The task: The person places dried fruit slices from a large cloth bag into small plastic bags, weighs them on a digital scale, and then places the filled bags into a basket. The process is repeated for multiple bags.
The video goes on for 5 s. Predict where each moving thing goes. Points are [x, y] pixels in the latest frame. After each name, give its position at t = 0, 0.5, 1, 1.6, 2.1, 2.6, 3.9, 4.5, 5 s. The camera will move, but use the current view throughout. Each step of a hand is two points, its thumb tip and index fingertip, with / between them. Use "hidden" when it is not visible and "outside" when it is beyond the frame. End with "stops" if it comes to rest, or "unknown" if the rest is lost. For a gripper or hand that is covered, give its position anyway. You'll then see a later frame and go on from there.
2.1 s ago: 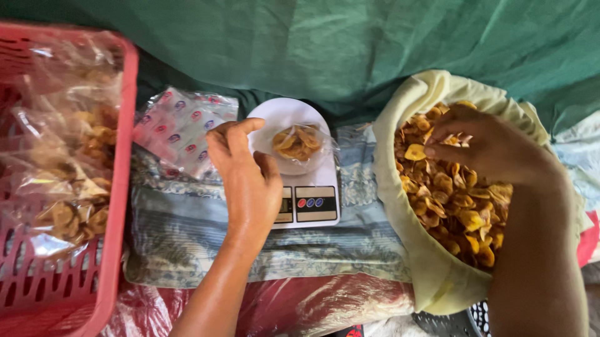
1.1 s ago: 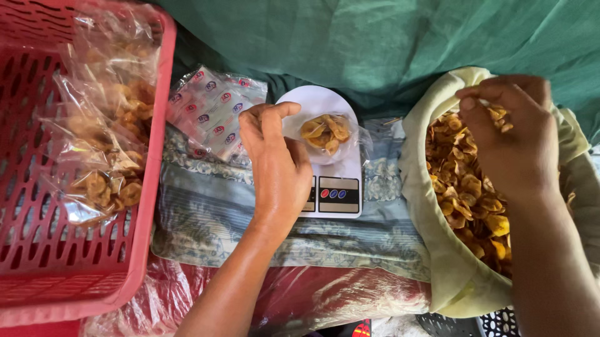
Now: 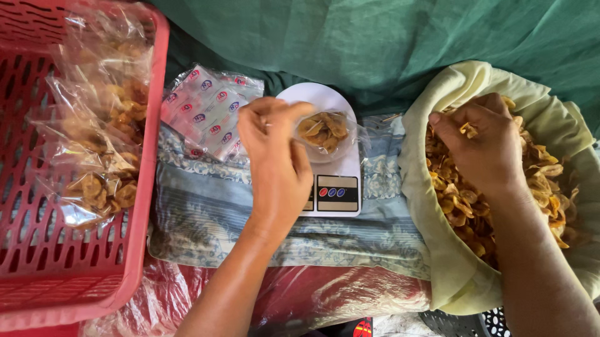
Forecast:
clear bag of dried fruit slices: [325, 132] [331, 137] [367, 162] [355, 163] [175, 102] hidden [96, 216] stops
left hand: [290, 148]/[308, 108] [339, 174]/[342, 157] [347, 161]/[335, 154] [350, 186]/[345, 145] [312, 150]/[301, 133] [308, 152]/[301, 138] [226, 135]/[226, 128] [227, 124]/[215, 99] [325, 157]/[322, 147]
right hand: [436, 120]/[447, 120] [384, 164]/[358, 156] [405, 156]/[412, 146] [391, 149]/[382, 120] [233, 89]/[228, 78] [42, 236]/[36, 224] [280, 152]/[270, 147] [246, 134]/[247, 130] [382, 98]/[380, 97]

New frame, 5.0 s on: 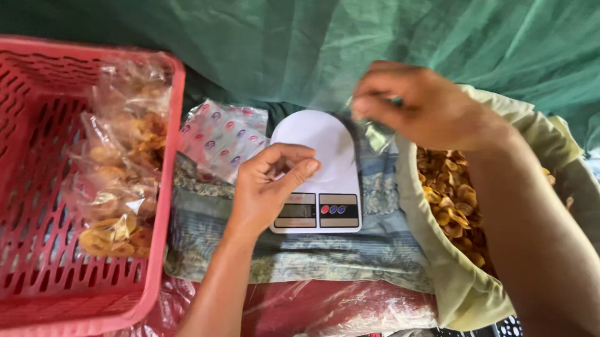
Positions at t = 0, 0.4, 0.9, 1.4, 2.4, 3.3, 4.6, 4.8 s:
small clear plastic bag: [361, 126] [349, 136] [354, 164] [360, 197] [363, 187] [361, 210] [368, 181] [366, 173]
left hand: [314, 166]/[311, 158] [322, 155]/[308, 170] [352, 189]/[349, 181] [358, 184]/[342, 191] [348, 175]/[343, 176] [356, 193]/[352, 188] [350, 209]/[361, 189] [374, 208]/[365, 189]
right hand: [357, 111]/[357, 110] [382, 133]/[390, 149] [337, 183]/[352, 172] [357, 186]/[364, 178] [365, 174]/[368, 167] [362, 180]/[372, 177] [379, 164]/[378, 161] [381, 159]/[382, 151]

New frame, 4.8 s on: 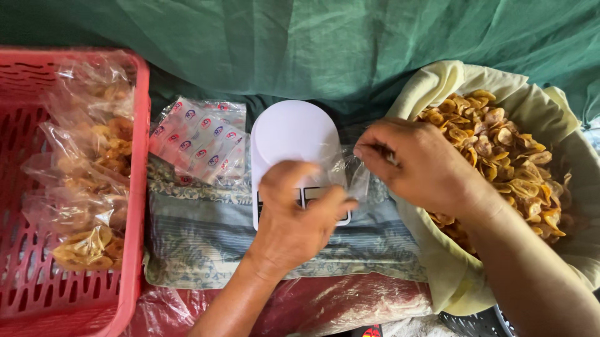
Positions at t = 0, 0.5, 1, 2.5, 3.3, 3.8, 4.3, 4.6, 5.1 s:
small clear plastic bag: [343, 170] [367, 189] [378, 196] [386, 193] [390, 193] [384, 198] [385, 202] [382, 203] [383, 216]
pinch of dried fruit slices: hidden hidden hidden hidden [522, 157] [462, 171] [442, 173] [433, 169] [408, 205]
left hand: [354, 207]/[340, 189] [359, 209]/[356, 199] [369, 218]/[367, 203] [388, 212]/[389, 203] [392, 211]/[390, 200] [393, 215]/[390, 201] [394, 216]/[393, 205] [391, 218]/[391, 205] [396, 225]/[397, 208]
right hand: [359, 154]/[360, 145] [403, 182]/[404, 162] [406, 229]/[415, 210] [460, 173]/[448, 165] [514, 169]/[520, 143] [467, 184]/[462, 169] [443, 188]/[439, 173] [434, 184]/[430, 168] [417, 215]/[407, 203]

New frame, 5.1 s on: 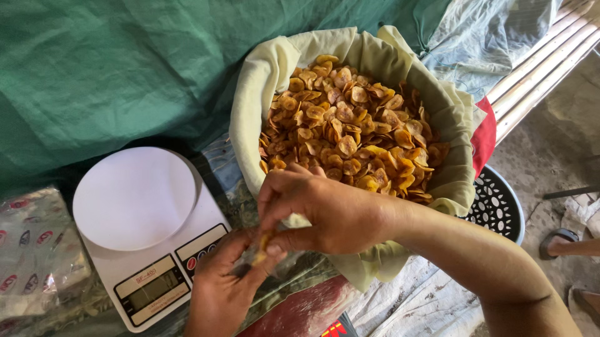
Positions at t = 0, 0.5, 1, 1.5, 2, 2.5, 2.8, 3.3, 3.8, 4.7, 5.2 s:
small clear plastic bag: [262, 251] [264, 263] [259, 237] [251, 228] [241, 221] [245, 230] [244, 234] [235, 238] [225, 227] [225, 239] [222, 253]
pinch of dried fruit slices: [262, 248] [263, 251] [265, 254] [259, 246] [247, 240] [244, 249] [246, 250] [240, 257] [227, 253] hidden hidden
pinch of dried fruit slices: hidden hidden hidden hidden [335, 123] [217, 204] [228, 215] [220, 223] [227, 179] [197, 211] [207, 217]
left hand: [278, 254]/[275, 234] [277, 261]/[277, 239] [252, 244]/[267, 229] [241, 237]/[260, 216] [230, 233]/[249, 217] [239, 242]/[247, 223] [242, 241]/[249, 225] [242, 244]/[241, 229] [228, 238]/[229, 229] [234, 246]/[231, 240] [228, 244]/[231, 232]
right hand: [274, 255]/[260, 246] [280, 255]/[268, 262] [390, 136]/[416, 120] [400, 140]/[409, 139] [356, 125]/[351, 104] [236, 193]/[225, 182] [244, 201]/[234, 193] [238, 206]/[228, 200] [245, 170]/[234, 161] [218, 206]/[210, 193] [225, 216]/[216, 203]

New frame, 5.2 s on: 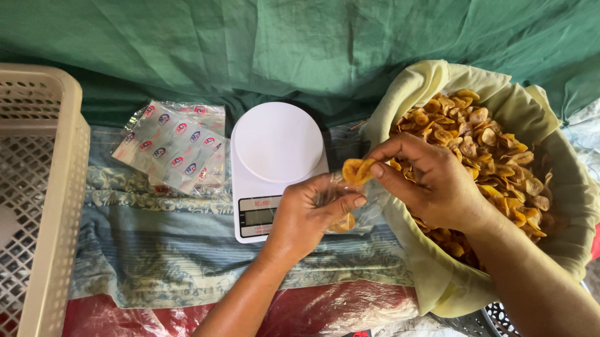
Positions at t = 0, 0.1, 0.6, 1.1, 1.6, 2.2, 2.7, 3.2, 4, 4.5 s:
small clear plastic bag: [349, 206] [349, 206] [351, 215] [343, 188] [340, 175] [340, 157] [346, 170] [372, 184] [358, 187] [363, 184]
pair of dried fruit slices: hidden hidden hidden [330, 253] [330, 253] [332, 262] [335, 270] [424, 134] [353, 179] [354, 178]
left hand: [360, 200]/[359, 193] [361, 203]/[359, 193] [351, 190]/[361, 193] [335, 175]/[346, 181] [338, 188]/[340, 183] [332, 175]/[338, 166] [348, 192]/[344, 177] [351, 208]/[351, 181] [356, 206]/[354, 188] [357, 207]/[356, 191]
right hand: [374, 175]/[369, 164] [371, 181]/[364, 172] [357, 216]/[348, 199] [351, 208]/[351, 189] [373, 215]/[382, 200] [339, 264]/[350, 254] [339, 270]/[341, 253] [439, 140]/[436, 127] [361, 178]/[356, 168] [385, 177]/[371, 160]

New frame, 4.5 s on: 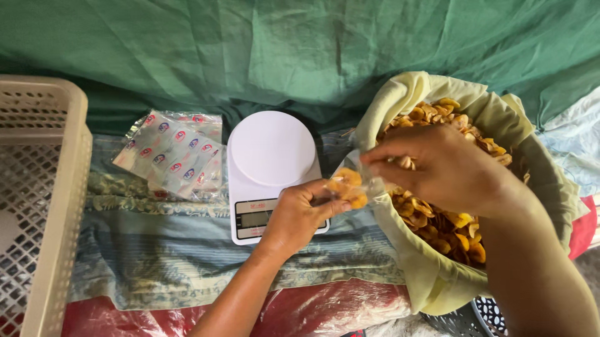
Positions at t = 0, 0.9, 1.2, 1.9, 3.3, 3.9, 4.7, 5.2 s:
small clear plastic bag: [354, 184] [365, 192] [363, 190] [361, 195] [364, 185] [365, 183] [354, 175] [360, 178]
pinch of dried fruit slices: hidden hidden [426, 135] [423, 158] hidden hidden hidden hidden
pinch of dried fruit slices: hidden hidden hidden hidden hidden [443, 146] [358, 182] hidden
left hand: [349, 207]/[349, 192] [354, 216]/[357, 199] [355, 213]/[357, 198] [352, 214]/[352, 199] [359, 216]/[361, 193] [359, 213]/[358, 191] [347, 197]/[343, 184] [350, 206]/[342, 171]
right hand: [373, 176]/[361, 162] [417, 125]/[415, 111] [422, 154]/[419, 136] [434, 167]/[425, 147] [443, 156]/[444, 152] [462, 147]/[462, 136] [396, 195]/[392, 177] [383, 182]/[385, 165]

